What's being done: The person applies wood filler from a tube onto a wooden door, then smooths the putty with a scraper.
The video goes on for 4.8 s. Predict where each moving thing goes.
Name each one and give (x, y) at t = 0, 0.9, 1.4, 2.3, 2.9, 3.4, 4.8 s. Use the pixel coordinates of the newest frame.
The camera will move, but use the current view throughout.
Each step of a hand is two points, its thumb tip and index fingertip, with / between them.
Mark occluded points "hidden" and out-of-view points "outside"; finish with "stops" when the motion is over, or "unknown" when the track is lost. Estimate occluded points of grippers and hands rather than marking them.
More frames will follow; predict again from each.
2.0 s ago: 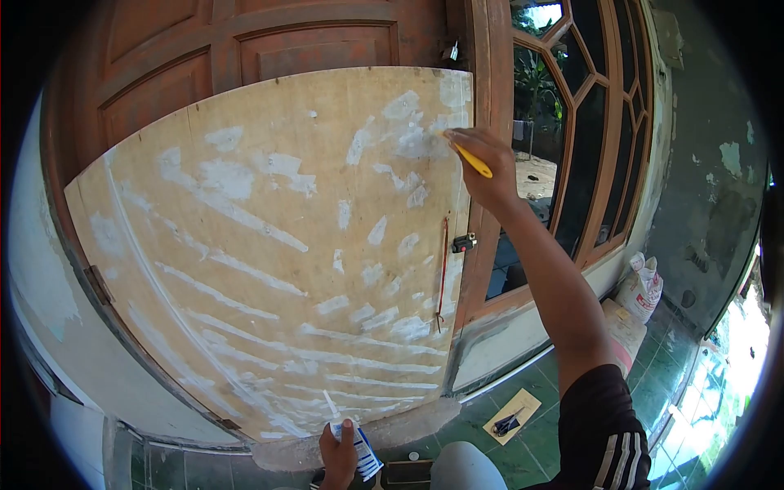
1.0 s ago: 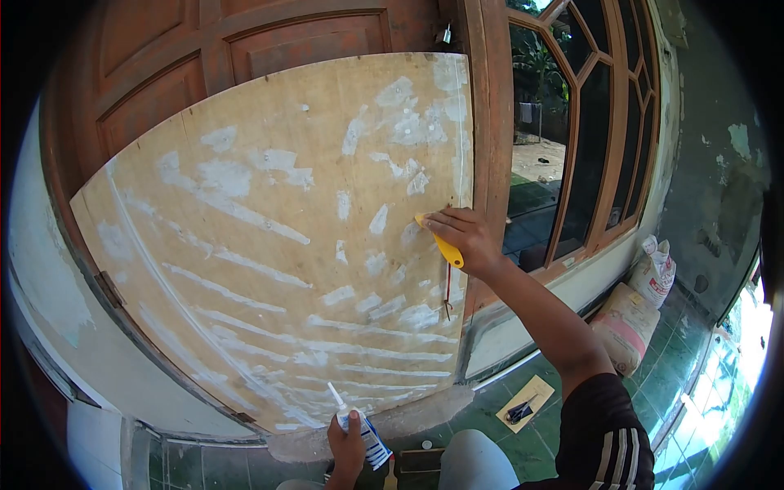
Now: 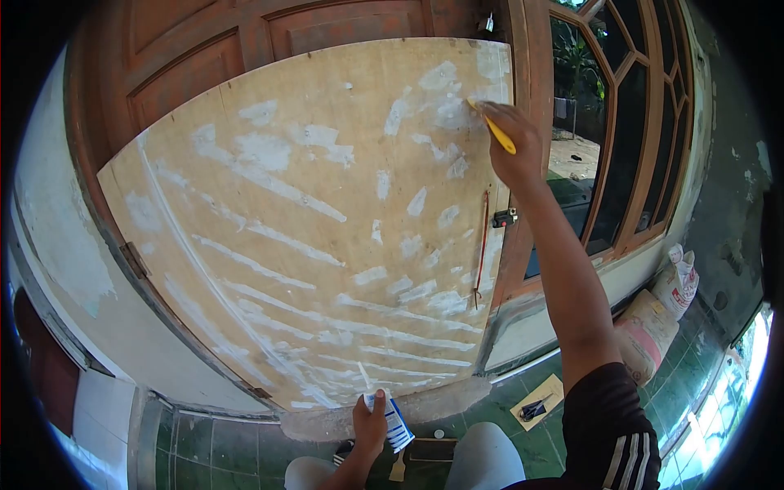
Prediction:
yellow plastic scraper: (494, 127) (446, 258) (451, 277) (445, 304) (469, 243) (480, 193) (361, 84)
right hand: (495, 129)/(481, 103) (447, 255)/(427, 240) (457, 265)/(440, 248) (445, 303)/(434, 288) (470, 242)/(456, 221) (480, 194)/(469, 171) (367, 92)/(345, 67)

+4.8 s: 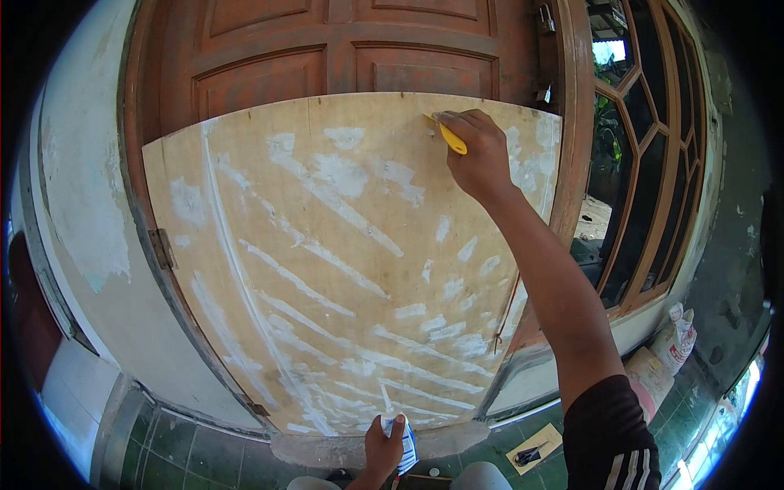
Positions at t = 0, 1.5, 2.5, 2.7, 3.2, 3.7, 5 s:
yellow plastic scraper: (448, 135) (461, 151) (466, 129) (494, 125) (445, 150) (539, 335) (514, 185)
blue and white wood filler tube: (401, 441) (403, 440) (400, 441) (400, 441) (399, 442) (446, 345) (467, 178)
left hand: (400, 418)/(397, 423) (406, 414)/(399, 420) (400, 415)/(395, 420) (401, 416)/(394, 421) (400, 416)/(395, 421) (457, 309)/(448, 319) (482, 154)/(495, 182)
right hand: (451, 143)/(438, 116) (452, 163)/(441, 135) (453, 133)/(462, 134) (477, 127)/(481, 124) (450, 154)/(438, 130) (526, 331)/(524, 324) (499, 179)/(495, 169)

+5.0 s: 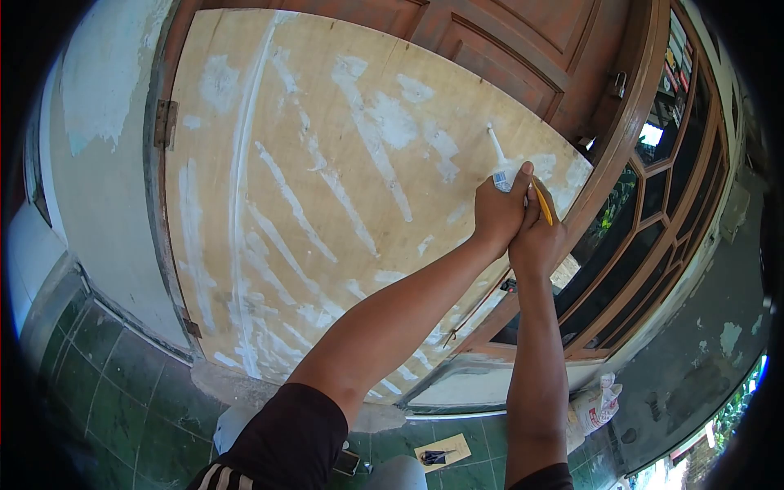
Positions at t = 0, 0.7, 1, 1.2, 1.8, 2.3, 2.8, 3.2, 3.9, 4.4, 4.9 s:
yellow plastic scraper: (543, 203) (543, 197) (530, 189) (505, 184) (605, 162) (502, 151) (491, 167) (488, 158) (481, 180) (457, 203) (461, 205)
blue and white wood filler tube: (505, 179) (505, 179) (500, 171) (497, 146) (494, 215) (393, 414) (364, 422) (362, 418) (355, 418) stops
left hand: (529, 165)/(525, 193) (524, 160)/(527, 194) (505, 151)/(531, 186) (489, 149)/(533, 175) (472, 157)/(495, 175) (411, 365)/(406, 389) (377, 392)/(368, 405) (376, 389)/(367, 400) (367, 391)/(358, 400) stops
right hand: (533, 192)/(531, 183) (533, 193)/(530, 185) (527, 198)/(531, 174) (520, 193)/(519, 163) (588, 151)/(583, 155) (506, 158)/(502, 128) (495, 168)/(490, 141) (495, 155)/(494, 127) (481, 173)/(478, 151) (460, 202)/(457, 175) (466, 202)/(465, 177)

